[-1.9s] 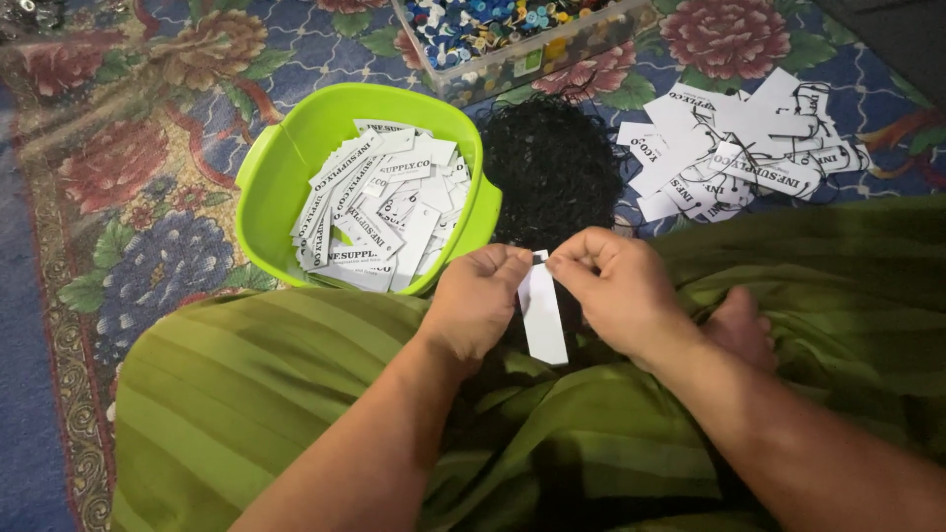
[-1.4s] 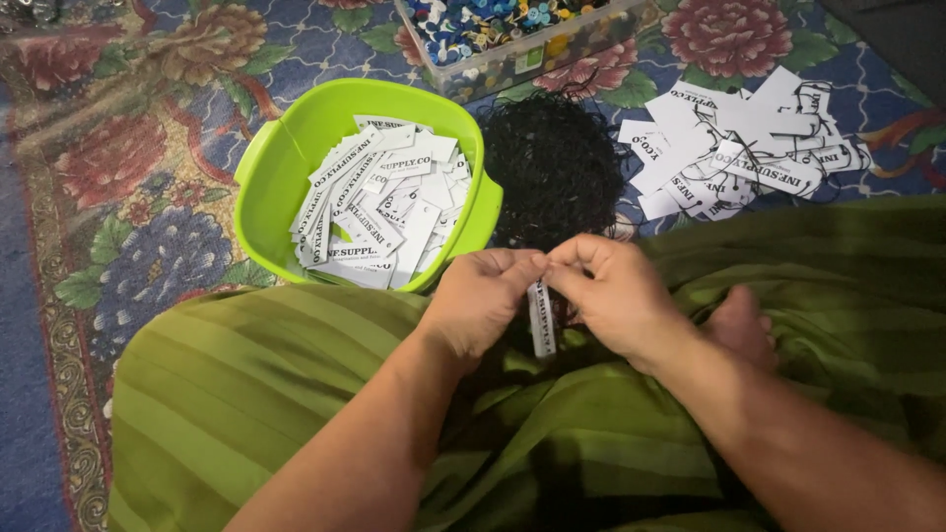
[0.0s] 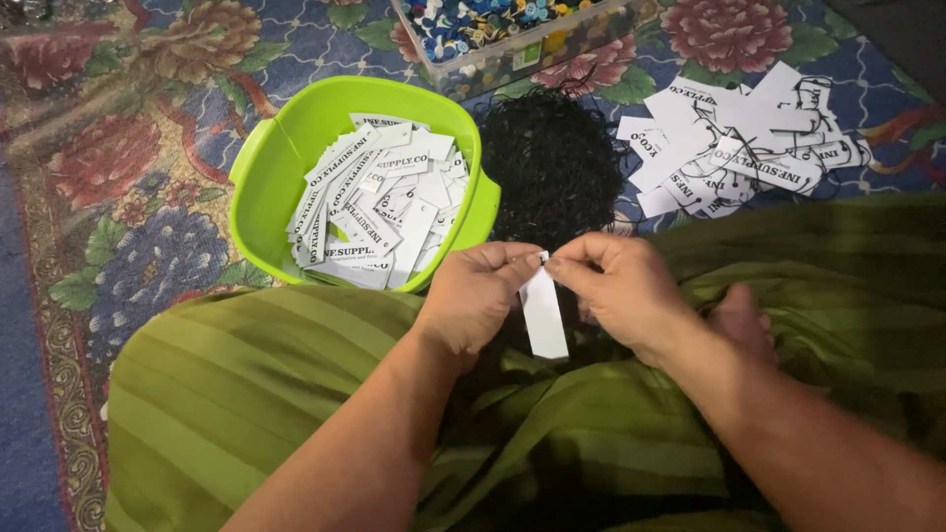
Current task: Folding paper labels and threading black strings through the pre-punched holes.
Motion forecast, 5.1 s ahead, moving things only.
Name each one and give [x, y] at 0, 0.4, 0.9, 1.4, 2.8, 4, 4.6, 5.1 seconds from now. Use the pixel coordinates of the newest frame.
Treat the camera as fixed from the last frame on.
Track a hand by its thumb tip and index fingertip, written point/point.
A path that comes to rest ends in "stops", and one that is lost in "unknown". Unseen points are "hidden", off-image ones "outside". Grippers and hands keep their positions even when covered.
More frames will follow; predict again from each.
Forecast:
white paper label with black string: [542, 307] [557, 289] [622, 204] [716, 89] stops
white paper label: hidden hidden hidden hidden [510, 205] [546, 252] [549, 243] [531, 239]
left hand: [541, 257]/[542, 254] [483, 216]/[488, 208] [406, 255]/[403, 250] [400, 242]/[384, 225] [529, 240]/[536, 231] [534, 294]/[542, 311] [577, 300]/[564, 307] [541, 279]/[540, 296]
right hand: [557, 271]/[552, 273] [581, 254]/[578, 252] [673, 183]/[672, 204] [587, 276]/[583, 238] [536, 295]/[527, 272] [703, 159]/[688, 155] [640, 172]/[619, 174] [599, 253]/[613, 190]

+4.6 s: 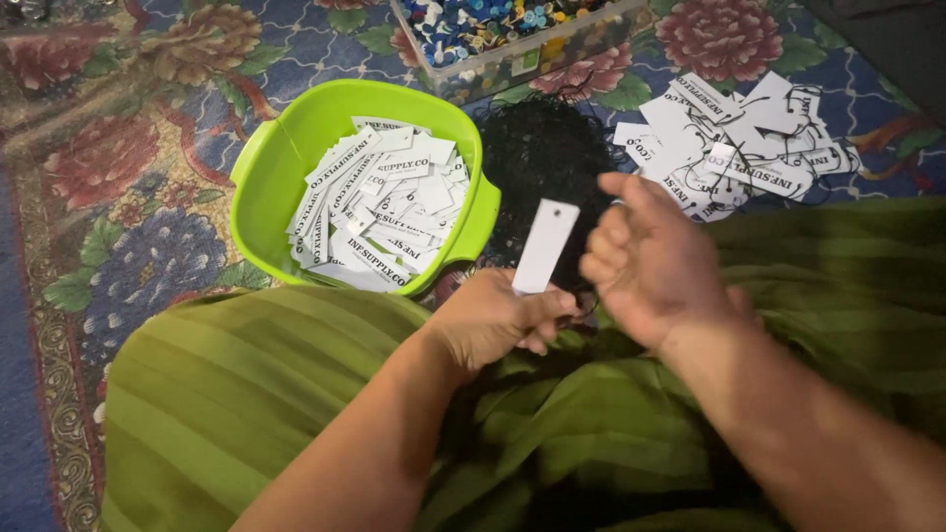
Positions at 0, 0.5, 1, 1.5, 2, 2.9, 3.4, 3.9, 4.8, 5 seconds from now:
white paper label: [544, 248] [527, 244] [510, 233] [548, 256] [551, 255] [520, 256] [512, 249] [533, 286] [546, 309] [539, 313]
thin black string: hidden hidden hidden [570, 246] [561, 262] [542, 296] [547, 282] [542, 267] stops
left hand: [572, 305]/[559, 311] [536, 284]/[535, 300] [529, 266]/[531, 289] [543, 287]/[566, 243] [547, 276]/[563, 254] [533, 246]/[529, 246] [513, 240]/[506, 247] [532, 258]/[532, 263] [521, 274]/[550, 260] [537, 272]/[545, 281]
right hand: [633, 180]/[612, 182] [593, 259]/[607, 197] [547, 295]/[539, 280] [571, 250]/[564, 252] [570, 267]/[560, 273] [551, 307]/[551, 303] [557, 299]/[556, 297] [555, 267]/[552, 273] [565, 266]/[565, 283] [562, 275]/[561, 284]

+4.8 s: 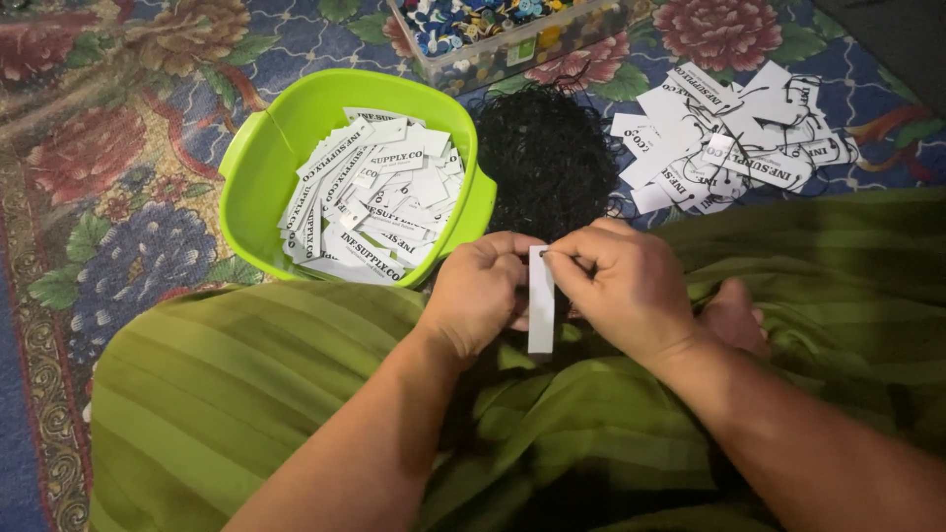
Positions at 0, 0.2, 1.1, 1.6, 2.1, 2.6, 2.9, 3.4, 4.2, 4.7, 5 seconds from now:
white paper label: [541, 299] [534, 303] [520, 302] [506, 283] [515, 296] [525, 297] [533, 300] [515, 302] [522, 310] [519, 290] [522, 302]
thin black string: [544, 253] [541, 258] [537, 257] [525, 259] [530, 263] [535, 266] [536, 255] hidden hidden [535, 251] [536, 251]
left hand: [515, 264]/[545, 249] [531, 261]/[539, 270] [542, 266]/[538, 261] [504, 244]/[507, 241] [529, 241]/[541, 261] [525, 251]/[532, 264] [535, 262]/[541, 263] [532, 239]/[539, 269] [551, 249]/[545, 263] [532, 244]/[514, 246] [532, 247]/[539, 259]
right hand: [560, 254]/[560, 272] [557, 264]/[555, 273] [547, 256]/[540, 259] [544, 284]/[533, 275] [530, 289]/[528, 291] [544, 275]/[540, 272] [560, 268]/[546, 277] [538, 268]/[534, 281] [536, 267]/[527, 274] [541, 259]/[536, 258] [535, 272]/[525, 269]

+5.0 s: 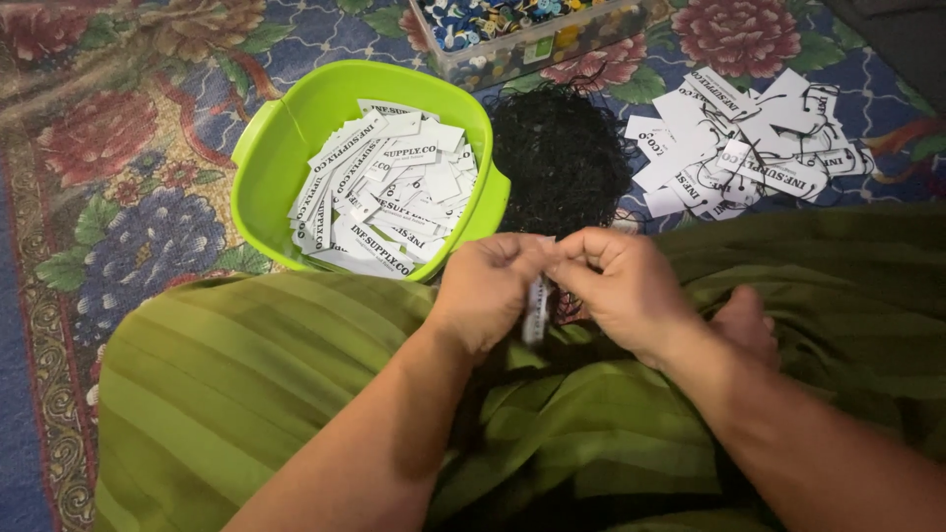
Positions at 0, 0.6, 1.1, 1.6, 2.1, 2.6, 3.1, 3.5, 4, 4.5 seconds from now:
white paper label: [537, 300] [545, 307] [542, 286] [543, 309] [549, 301] [550, 290] [572, 269] [789, 141] stops
left hand: [549, 245]/[555, 258] [571, 240]/[561, 249] [549, 236]/[560, 244] [572, 245]/[567, 259] [569, 246]/[573, 263] [565, 249]/[571, 263] [556, 252]/[550, 255] [547, 259]/[545, 268] [550, 292]/[545, 255] [555, 276]/[561, 278]
right hand: [551, 270]/[541, 267] [553, 267]/[548, 266] [567, 267]/[557, 264] [557, 268]/[549, 269] [562, 268]/[559, 266] [555, 266]/[569, 257] [593, 240]/[595, 249] [673, 198]/[671, 190] [579, 266]/[572, 263] [592, 257]/[570, 252]

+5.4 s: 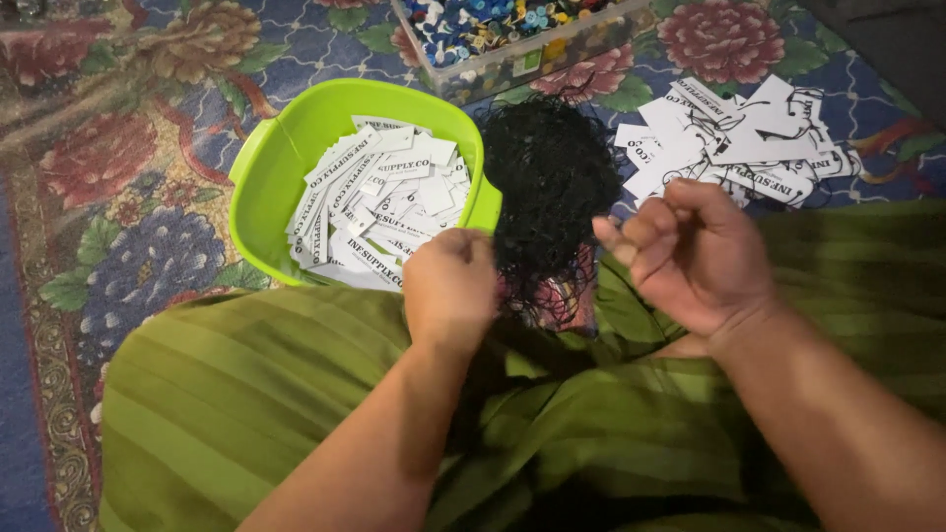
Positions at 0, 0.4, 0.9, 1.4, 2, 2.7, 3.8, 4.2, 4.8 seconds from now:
white paper label: [370, 260] hidden hidden hidden [546, 244] [557, 251] [566, 260] [559, 255] [548, 259]
thin black string: hidden hidden [554, 275] [552, 275] [557, 256] [607, 223] hidden hidden hidden
left hand: [477, 246]/[484, 249] [404, 200]/[394, 185] [393, 254]/[377, 212] [377, 240]/[379, 246] [540, 259]/[526, 264] [524, 273]/[519, 264] [538, 285]/[549, 288] [527, 291]/[532, 291] [534, 271]/[544, 251]
right hand: [672, 187]/[696, 216] [577, 252]/[563, 250] [567, 277]/[559, 262] [563, 276]/[556, 264] [567, 262]/[558, 251] [605, 235]/[608, 224] [557, 288]/[557, 297] [550, 296]/[550, 297] [557, 272]/[550, 278]

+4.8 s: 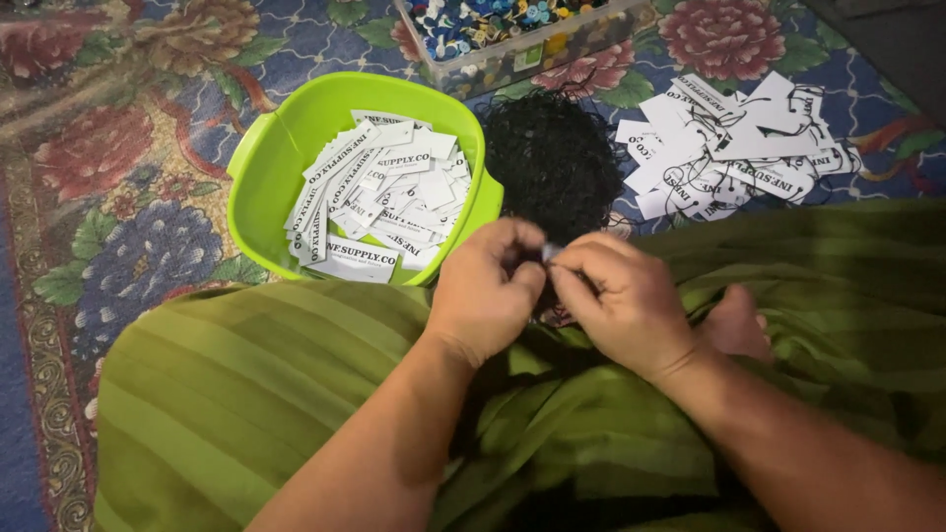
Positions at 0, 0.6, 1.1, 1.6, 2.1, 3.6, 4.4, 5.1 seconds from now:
white paper label: [548, 256] [516, 275] [516, 260] [531, 242] [542, 258] [543, 255] [535, 250] [526, 305]
thin black string: hidden [520, 252] [529, 238] hidden hidden [547, 261] [539, 265] hidden
left hand: [534, 267]/[543, 248] [497, 228]/[509, 251] [512, 233]/[517, 246] [557, 238]/[547, 244] [552, 259]/[558, 290] [543, 248]/[553, 269] [528, 246]/[545, 267] [565, 253]/[564, 268]
right hand: [557, 269]/[550, 275] [534, 293]/[535, 312] [559, 272]/[550, 241] [546, 278]/[535, 278] [556, 280]/[552, 284] [551, 276]/[542, 274] [543, 279]/[535, 275] [549, 271]/[541, 264]

